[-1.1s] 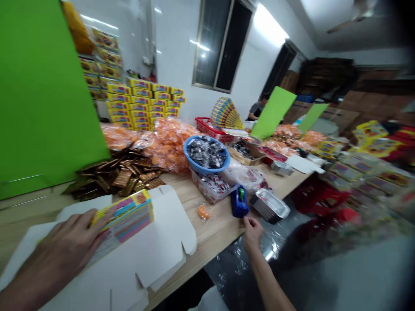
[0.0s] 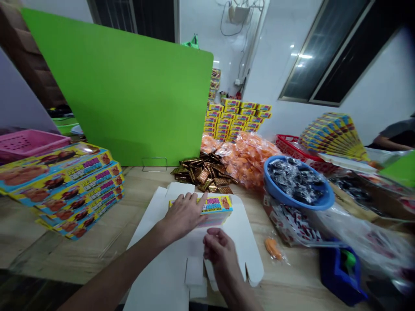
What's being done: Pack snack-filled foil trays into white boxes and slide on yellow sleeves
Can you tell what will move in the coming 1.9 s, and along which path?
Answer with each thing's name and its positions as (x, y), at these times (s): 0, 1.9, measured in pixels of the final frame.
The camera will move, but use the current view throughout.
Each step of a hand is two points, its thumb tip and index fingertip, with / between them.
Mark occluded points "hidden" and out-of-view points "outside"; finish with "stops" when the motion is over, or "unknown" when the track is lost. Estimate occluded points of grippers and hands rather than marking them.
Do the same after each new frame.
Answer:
yellow snack box: (204, 208) outside
left hand: (207, 216)/(208, 195) outside
right hand: (207, 232)/(210, 230) (7, 219)/(36, 221)

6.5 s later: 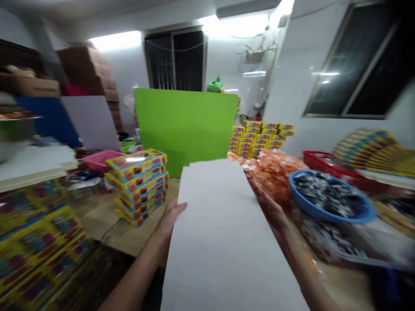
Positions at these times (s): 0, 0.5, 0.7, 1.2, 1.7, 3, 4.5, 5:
white cardboard tray with yellow edges: (224, 242) (229, 259) (227, 256) (228, 245) (227, 247) (222, 235) (223, 250) (222, 242)
left hand: (190, 205)/(191, 202) (216, 229)/(206, 215) (223, 237)/(214, 219) (226, 230)/(216, 214) (221, 210)/(215, 203) (206, 201)/(208, 195) (219, 198)/(217, 198) (212, 192)/(212, 191)

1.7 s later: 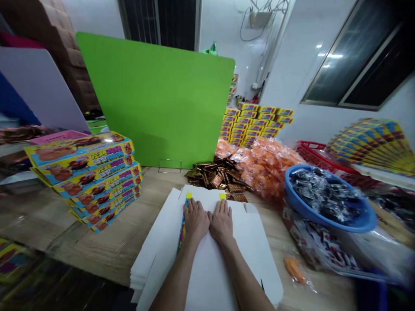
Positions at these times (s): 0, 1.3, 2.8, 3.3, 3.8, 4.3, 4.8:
white cardboard tray with yellow edges: (206, 259) (202, 245) (201, 263) (199, 260) (200, 259) (200, 257) (202, 261)
left hand: (204, 212)/(198, 203) (186, 201)/(190, 193) (203, 196)/(201, 196) (193, 191)/(194, 191) unknown
right hand: (210, 213)/(219, 202) (224, 199)/(220, 197) (215, 206)/(213, 209) (218, 198)/(218, 194) (257, 208)/(251, 208) (222, 215)/(220, 201) (221, 204)/(218, 205)

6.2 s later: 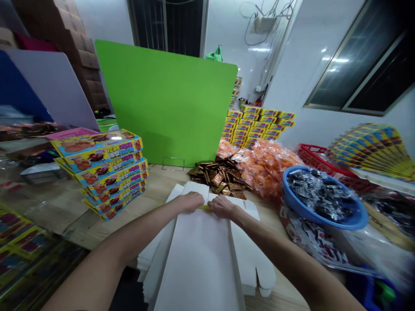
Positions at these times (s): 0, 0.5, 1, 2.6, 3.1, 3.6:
yellow snack box: (99, 145) (99, 145) (99, 145) (214, 192) (213, 188) (213, 188)
stack of yellow snack boxes: (107, 171) (107, 171) (107, 171) (214, 229) (207, 221) (207, 221)
white cardboard tray with yellow edges: (202, 263) (204, 241) (206, 276) stops
right hand: (214, 208)/(211, 210) (215, 207)/(214, 212) (152, 140)/(153, 144) (239, 255)/(230, 219) (218, 290)/(213, 261) (177, 255)/(170, 244)

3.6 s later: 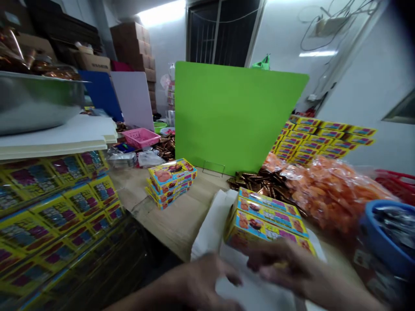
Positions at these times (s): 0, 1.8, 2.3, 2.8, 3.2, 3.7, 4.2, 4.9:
stack of three yellow snack boxes: (171, 182) (274, 270) (282, 306) (276, 292) (279, 295) (267, 282) (264, 274) (258, 272)
white cardboard tray with yellow edges: (259, 289) (259, 289) (259, 289) (259, 289) (259, 289) (259, 289) outside outside
right hand: (257, 267)/(242, 251) outside outside outside outside unknown

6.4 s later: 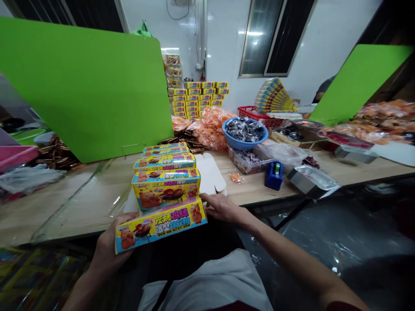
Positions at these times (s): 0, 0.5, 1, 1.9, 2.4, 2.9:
stack of three yellow snack boxes: (165, 190) (165, 188) (166, 186) (171, 176) (165, 172) (170, 171)
white cardboard tray with yellow edges: (202, 202) (177, 211) stops
left hand: (139, 236)/(136, 218) (143, 228)/(140, 212) (132, 193)/(143, 185) (116, 199)/(130, 192) (140, 198)/(148, 189) (161, 175)/(154, 155)
right hand: (205, 211)/(198, 202) (201, 187)/(205, 173) (190, 179)/(185, 172) (175, 147)/(176, 138) unknown

